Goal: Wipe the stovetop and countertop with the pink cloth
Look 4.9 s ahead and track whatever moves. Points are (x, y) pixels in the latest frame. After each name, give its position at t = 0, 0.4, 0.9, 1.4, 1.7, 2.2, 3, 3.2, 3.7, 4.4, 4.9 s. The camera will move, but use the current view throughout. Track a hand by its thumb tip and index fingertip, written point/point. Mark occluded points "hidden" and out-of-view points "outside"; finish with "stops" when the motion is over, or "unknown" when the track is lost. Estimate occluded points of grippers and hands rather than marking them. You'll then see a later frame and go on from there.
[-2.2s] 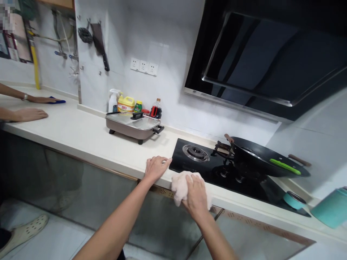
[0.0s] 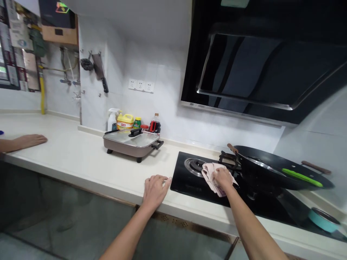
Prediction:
pink cloth: (216, 178) (211, 186) (194, 195) (265, 218) (262, 216) (210, 171) (219, 196) (240, 211) (267, 219) (216, 218) (225, 222)
left hand: (169, 179)/(167, 181) (169, 179)/(168, 181) (167, 179)/(166, 182) (169, 178)/(167, 183) (169, 179)/(167, 182) (169, 180)/(167, 183) (169, 179)/(167, 183) (169, 180)/(167, 184) (171, 179)/(167, 183) (215, 225)/(214, 202) (248, 246)/(246, 221)
right hand: (213, 170)/(216, 169) (202, 183)/(205, 181) (192, 198)/(194, 194) (263, 213)/(265, 204) (257, 211)/(263, 205) (207, 172)/(209, 163) (218, 200)/(217, 192) (242, 214)/(242, 204) (263, 224)/(278, 226) (252, 206)/(244, 198) (254, 203)/(250, 205)

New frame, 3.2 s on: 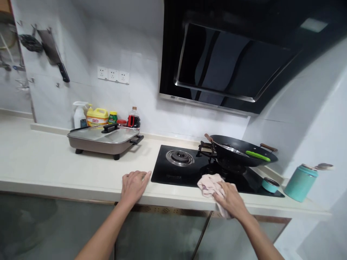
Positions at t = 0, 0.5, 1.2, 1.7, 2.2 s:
pink cloth: (214, 190) (235, 193) (194, 200) (203, 201) (205, 204)
left hand: (149, 173)/(148, 177) (151, 172)/(149, 176) (193, 205)/(192, 187) (220, 217)/(219, 197) (214, 218)/(217, 199)
right hand: (216, 193)/(216, 184) (232, 197)/(242, 197) (223, 184)/(217, 179) (226, 181)/(223, 184) (225, 183)/(221, 184)

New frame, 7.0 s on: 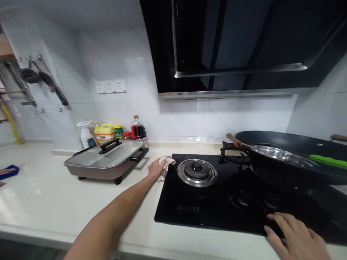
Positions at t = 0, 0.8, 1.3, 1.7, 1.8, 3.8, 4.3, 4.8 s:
pink cloth: (164, 166) (194, 155) (220, 163) (230, 177) (228, 181) (207, 159) (224, 182) (199, 207)
left hand: (164, 162)/(164, 159) (199, 157)/(196, 150) (231, 170)/(227, 160) (242, 189)/(238, 176) (241, 194)/(237, 179) (212, 161)/(210, 158) (235, 191)/(233, 182) (201, 230)/(204, 207)

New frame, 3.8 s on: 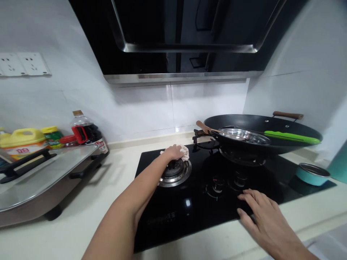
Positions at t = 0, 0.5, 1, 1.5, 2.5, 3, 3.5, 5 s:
pink cloth: (180, 152) (198, 175) (173, 218) (145, 170) (215, 163) (203, 174) (195, 198) outside
left hand: (185, 154)/(183, 150) (210, 183)/(207, 172) (177, 251)/(179, 214) (148, 171)/(148, 163) (224, 169)/(219, 159) (213, 180)/(209, 168) (215, 213)/(208, 193) outside

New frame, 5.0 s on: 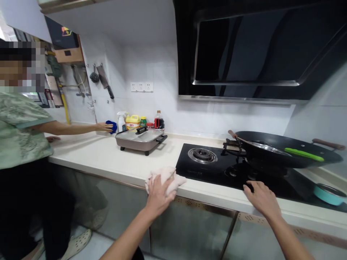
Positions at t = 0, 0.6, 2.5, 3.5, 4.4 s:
pink cloth: (164, 182) (224, 197) (158, 188) (217, 199) (250, 184)
left hand: (172, 191)/(172, 180) (231, 210)/(232, 192) (160, 197)/(164, 179) (183, 171)/(185, 168) (178, 171)/(179, 169)
right hand: (246, 186)/(247, 183) (246, 186)/(248, 183) (247, 187)/(247, 184) (195, 197)/(200, 181) (253, 170)/(257, 168)

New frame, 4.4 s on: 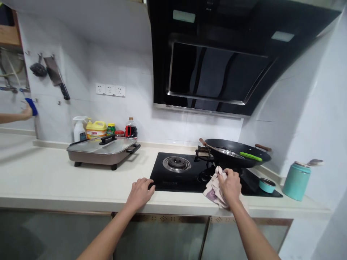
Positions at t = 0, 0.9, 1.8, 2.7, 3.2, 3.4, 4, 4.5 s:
pink cloth: (219, 188) (189, 181) (192, 168) (210, 170) (215, 171) (222, 175) (230, 190) (197, 191)
right hand: (220, 176)/(223, 173) (184, 173)/(181, 170) (195, 172)/(192, 167) (213, 176)/(209, 170) (214, 168)/(216, 171) (221, 168)/(223, 173) (226, 182)/(227, 183) (191, 185)/(193, 184)

